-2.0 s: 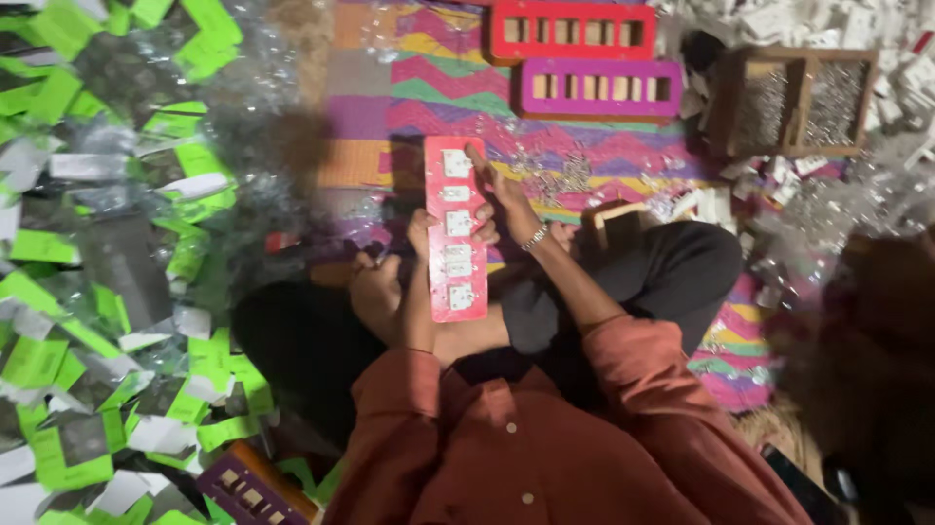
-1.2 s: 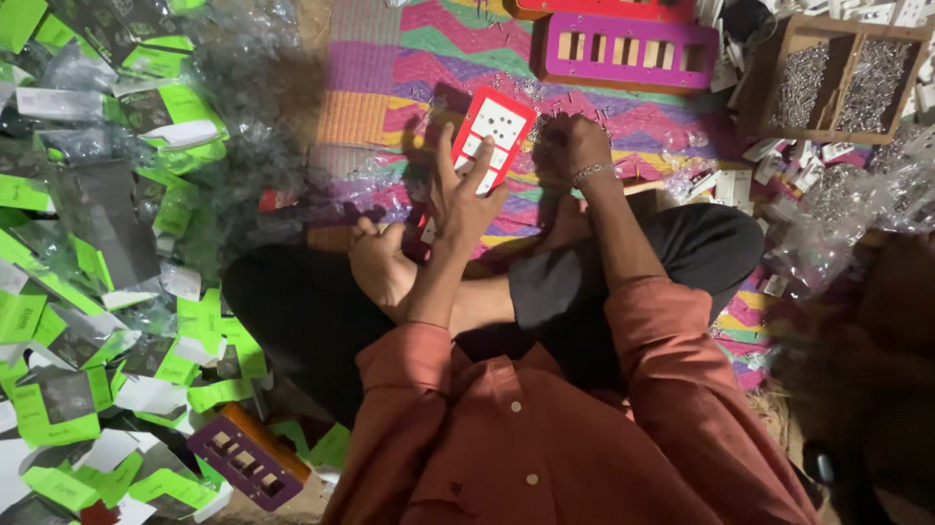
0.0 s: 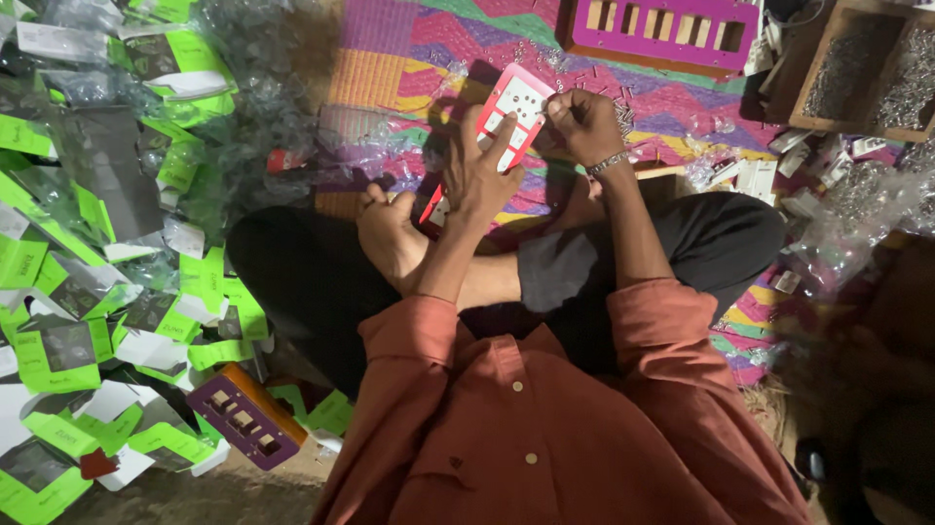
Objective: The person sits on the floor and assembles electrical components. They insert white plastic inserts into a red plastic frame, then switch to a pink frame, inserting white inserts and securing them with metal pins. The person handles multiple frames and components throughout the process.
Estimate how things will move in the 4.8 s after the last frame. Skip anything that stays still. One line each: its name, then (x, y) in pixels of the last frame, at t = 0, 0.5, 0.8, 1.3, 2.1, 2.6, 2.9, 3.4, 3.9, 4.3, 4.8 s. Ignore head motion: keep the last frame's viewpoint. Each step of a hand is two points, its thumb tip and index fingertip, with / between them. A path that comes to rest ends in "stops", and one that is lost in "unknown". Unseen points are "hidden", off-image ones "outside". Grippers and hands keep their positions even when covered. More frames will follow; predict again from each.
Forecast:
red switch plate with white inserts: (489, 146) (485, 138) (486, 138) (487, 146) (489, 143) (496, 139) (473, 124) (472, 133) (506, 158) stops
left hand: (517, 170)/(513, 117) (512, 163)/(502, 108) (512, 160)/(504, 105) (513, 166)/(506, 112) (515, 162)/(509, 110) (514, 163)/(515, 99) (491, 147)/(487, 85) (477, 132)/(463, 69) (520, 132)/(522, 72) (518, 135)/(513, 77) (518, 131)/(514, 87)
right hand: (548, 103)/(546, 112) (593, 95)/(593, 90) (551, 131)/(553, 118) (548, 116)/(566, 115) (543, 104)/(545, 108) (539, 93)/(561, 80) (577, 45)/(571, 71) (534, 84)/(539, 89) (545, 79)/(542, 70) (538, 90)/(535, 79) (534, 101)/(533, 87)

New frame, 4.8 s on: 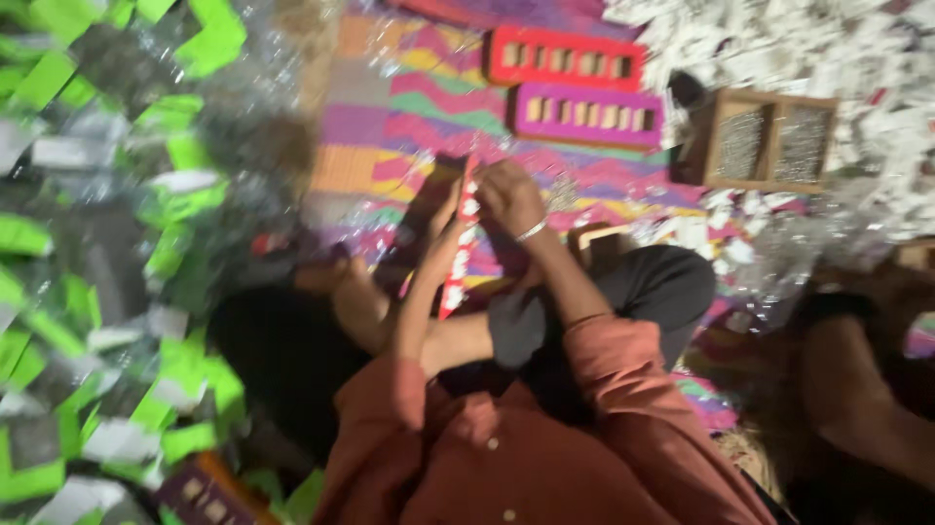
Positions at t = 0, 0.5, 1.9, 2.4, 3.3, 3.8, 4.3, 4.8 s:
red switch plate with white inserts: (460, 236) (461, 245) (465, 244) (469, 250) stops
right hand: (481, 187)/(479, 176) (475, 189)/(478, 181) (477, 186)/(481, 180) (488, 179)/(491, 174) stops

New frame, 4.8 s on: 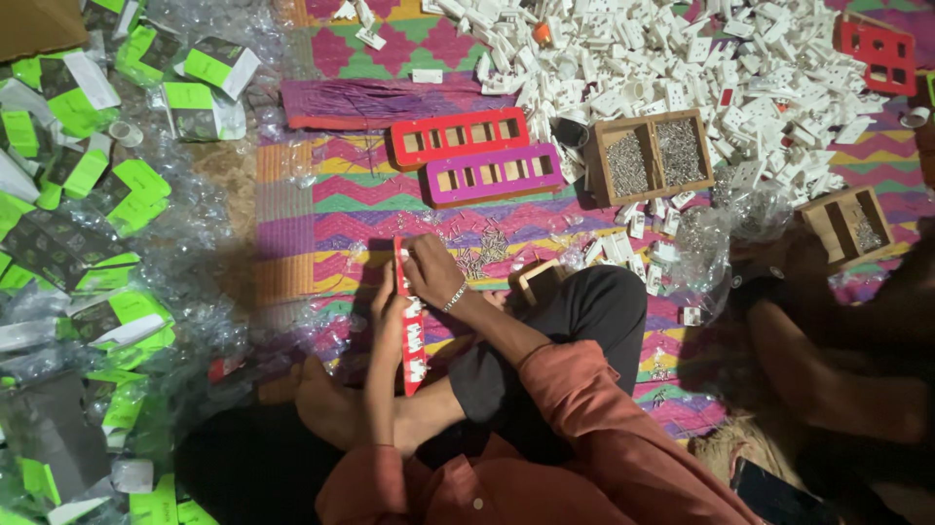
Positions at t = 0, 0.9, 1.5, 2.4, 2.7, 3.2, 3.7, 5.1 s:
red switch plate with white inserts: (411, 316) (413, 316) (368, 287) (392, 258) (394, 248) (383, 250) (339, 242) (486, 321)
orange wooden back box: (542, 281) (542, 281) (542, 281) (542, 281) (542, 281) (527, 279) (543, 220) (518, 383)
left hand: (408, 291)/(395, 261) (411, 297)/(397, 260) (395, 293)/(381, 257) (392, 289)/(349, 245) (395, 288)/(351, 249) (388, 289)/(340, 260) (367, 292)/(308, 278) (471, 368)/(434, 324)
right hand: (405, 256)/(408, 245) (404, 250)/(408, 243) (417, 247)/(419, 240) (426, 203)/(422, 222) (487, 198)/(496, 186) (514, 285)/(517, 272) (525, 191)/(512, 174) (580, 314)/(584, 299)

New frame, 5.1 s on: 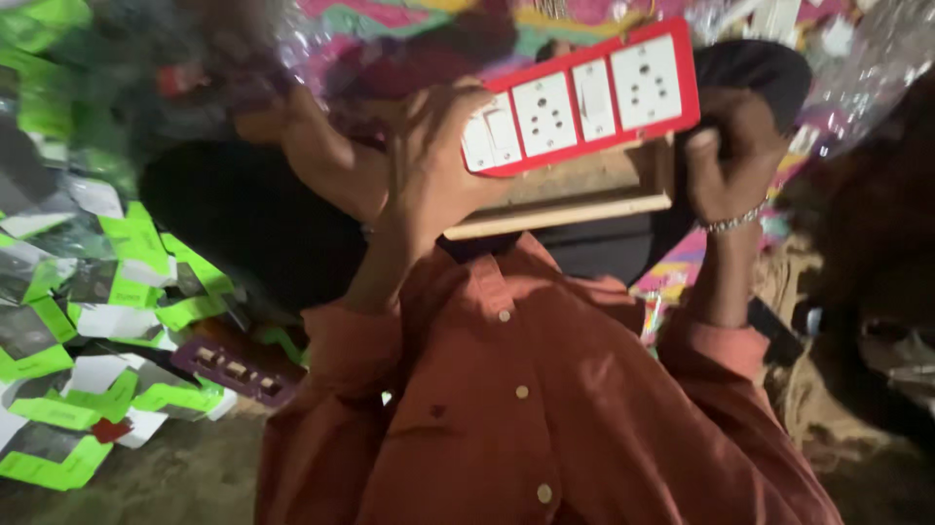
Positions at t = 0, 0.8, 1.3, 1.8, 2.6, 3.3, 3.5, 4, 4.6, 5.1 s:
red switch plate with white inserts: (558, 111) (577, 191) (563, 193) (568, 213) (563, 208) (556, 225) (556, 226) (851, 256) (703, 226) (695, 250)
orange wooden back box: (562, 193) (587, 200) (563, 160) (563, 174) (561, 165) (573, 183) (577, 185) (806, 241) (672, 244) hidden
left hand: (520, 170)/(485, 99) (533, 248)/(524, 172) (476, 232)/(446, 159) (478, 246)/(455, 180) (476, 247)/(459, 174) (463, 239)/(469, 169) (451, 238)/(466, 157) (380, 108)/(369, 63) (380, 95)/(365, 50) (392, 74)/(366, 34)
right hand: (693, 131)/(699, 106) (695, 185)/(678, 123) (623, 234)/(674, 133) (635, 237)/(678, 167) (616, 238)/(667, 154) (692, 199)/(655, 154) (667, 219)/(639, 187) (836, 318)/(807, 272) (704, 282)/(684, 272) (801, 113)/(810, 110)

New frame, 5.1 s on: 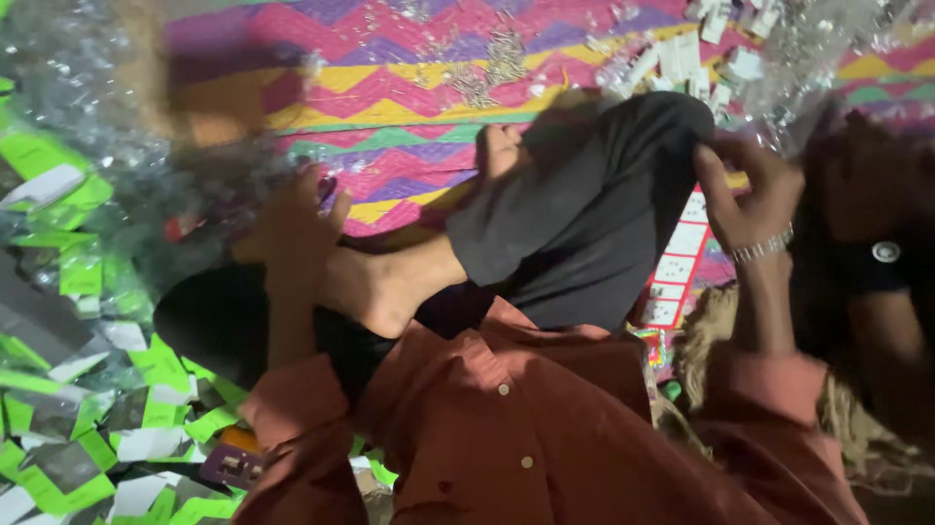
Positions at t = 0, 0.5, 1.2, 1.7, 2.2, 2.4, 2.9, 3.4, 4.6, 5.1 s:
pink slotted switch plate: hidden outside (396, 19) (359, 135) (424, 15) (387, 31) (428, 90) (385, 131) (357, 149) (370, 123)
orange wooden back box: hidden outside outside (341, 97) (382, 48) (343, 59) (416, 61) (376, 90) (348, 131) (355, 97)
left hand: (344, 195)/(317, 169) (331, 170)/(310, 158) (351, 163)/(276, 133) (327, 170)/(259, 154) (410, 121)/(354, 92) (411, 95)/(379, 68) (362, 121)/(346, 65) (362, 138)/(352, 82) (329, 169)/(312, 125) (353, 195)/(295, 115)
right hand: (699, 154)/(710, 148) outside (490, 43)/outside (438, 117)/(428, 54) (420, 98)/(462, 32) (412, 122)/(449, 60) outside (444, 12)/(434, 43) outside outside

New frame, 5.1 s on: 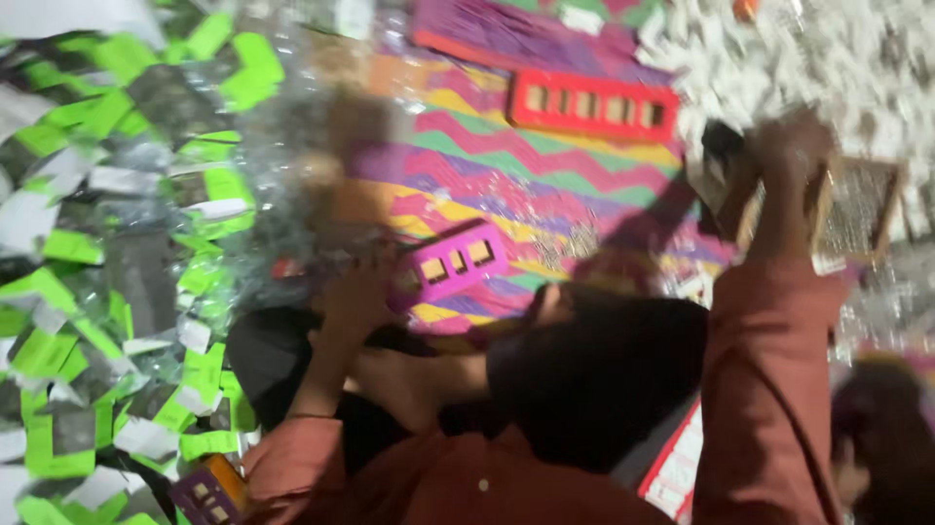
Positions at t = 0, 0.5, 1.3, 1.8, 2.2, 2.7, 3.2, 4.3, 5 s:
pink slotted switch plate: (441, 265) (458, 252) (540, 278) (507, 297) (481, 304) (456, 286) (463, 295) (469, 295) (472, 292)
orange wooden back box: (438, 245) (454, 233) (439, 257) stops
white socket insert: hidden hidden (469, 308) (464, 299) (424, 300) (409, 291) (421, 294) (424, 294) (434, 289)
left hand: (403, 314)/(389, 241) (414, 299)/(402, 241) (485, 322)/(465, 257) (469, 316)/(435, 265) (423, 300)/(423, 277) (411, 292)/(407, 274) (424, 293)/(422, 277) (428, 293)/(428, 278) (437, 289)/(436, 272)

